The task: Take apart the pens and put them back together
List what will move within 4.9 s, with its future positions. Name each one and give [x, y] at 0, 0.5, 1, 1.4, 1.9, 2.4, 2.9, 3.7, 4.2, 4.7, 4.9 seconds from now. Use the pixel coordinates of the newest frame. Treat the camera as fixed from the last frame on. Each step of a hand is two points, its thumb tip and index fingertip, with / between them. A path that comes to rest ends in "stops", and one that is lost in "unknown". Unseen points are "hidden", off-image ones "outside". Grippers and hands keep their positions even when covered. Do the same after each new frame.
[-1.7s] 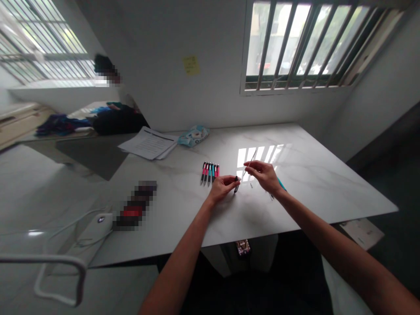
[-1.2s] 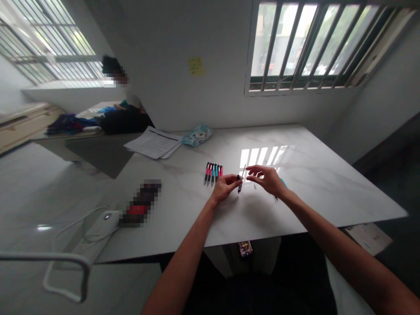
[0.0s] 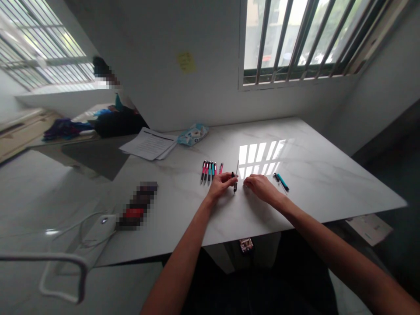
clear pen barrel with black clip: [235, 185] [238, 185] [238, 179] [240, 192] [239, 194] [239, 194] [239, 192] [226, 177] stops
thin ink refill: [238, 167] [239, 167] [237, 163] [246, 173] [246, 173] [246, 174] [245, 175] [237, 167] [240, 169] hidden hidden
black pen grip section: hidden hidden hidden hidden hidden hidden hidden [258, 160] [255, 166] [243, 173] [243, 174]
small pen spring: [244, 184] [245, 183] [243, 183] [249, 165] [252, 160] [251, 162] hidden hidden hidden hidden hidden
left hand: [239, 179]/[238, 177] [241, 179]/[240, 177] [240, 174]/[238, 172] [244, 183]/[245, 182] [245, 185]/[245, 185] [244, 185]/[245, 185] [243, 184]/[243, 186] [233, 175]/[233, 171] [231, 175]/[233, 173] [234, 177]/[236, 174] [235, 177]/[236, 175]
right hand: [247, 183]/[244, 187] [248, 184]/[245, 187] [246, 185]/[242, 185] [250, 170]/[248, 168] [252, 164]/[252, 160] [249, 167]/[250, 163] [240, 181]/[240, 179] [257, 161]/[255, 159] [253, 169]/[251, 163] [241, 175]/[240, 171] [240, 176]/[239, 172]

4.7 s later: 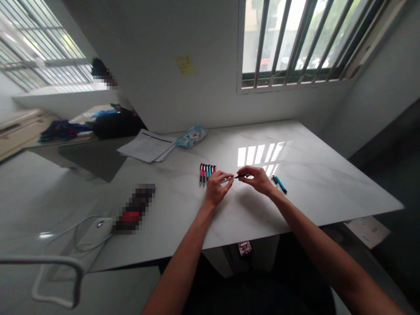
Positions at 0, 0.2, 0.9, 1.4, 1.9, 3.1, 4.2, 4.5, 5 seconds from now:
right hand: [240, 178]/[238, 174] [238, 178]/[237, 175] [239, 179]/[239, 177] [239, 180]/[239, 178] [240, 179]/[241, 179] [242, 178]/[243, 181] [241, 177]/[244, 183] [240, 179]/[242, 180] [241, 180]/[240, 176]

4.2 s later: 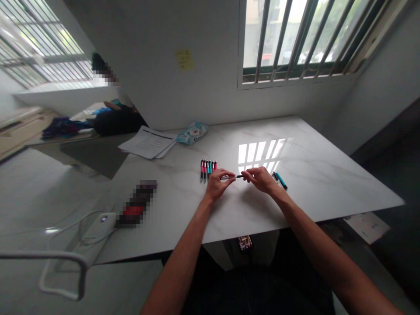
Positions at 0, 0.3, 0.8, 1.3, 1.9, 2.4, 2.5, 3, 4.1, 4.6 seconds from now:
clear pen barrel with black clip: [227, 178] [226, 178] [227, 179] [228, 179] [226, 171] [217, 167] stops
black pen grip section: [241, 176] [240, 176] [241, 177] [240, 179] [235, 178] [217, 178] stops
left hand: [236, 179]/[235, 176] [236, 178]/[234, 176] [236, 179]/[235, 177] [231, 174]/[231, 170] [206, 167]/[207, 163] [208, 169]/[211, 164] [208, 169]/[211, 164] [213, 169]/[216, 166] [215, 169]/[219, 168] [216, 170]/[220, 168]
right hand: [242, 173]/[244, 179] [240, 175]/[242, 176] [241, 176]/[241, 172] [240, 180]/[238, 179] [236, 177]/[234, 172] [218, 174]/[220, 173] [217, 175]/[219, 174] [264, 176]/[253, 163] [261, 184]/[258, 178] [266, 184]/[258, 172]

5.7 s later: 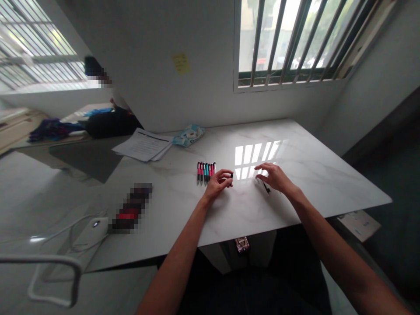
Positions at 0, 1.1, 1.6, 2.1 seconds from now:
right hand: [258, 175]/[255, 171] [234, 171]/[234, 170] [231, 172]/[230, 171] [231, 171]/[231, 176]

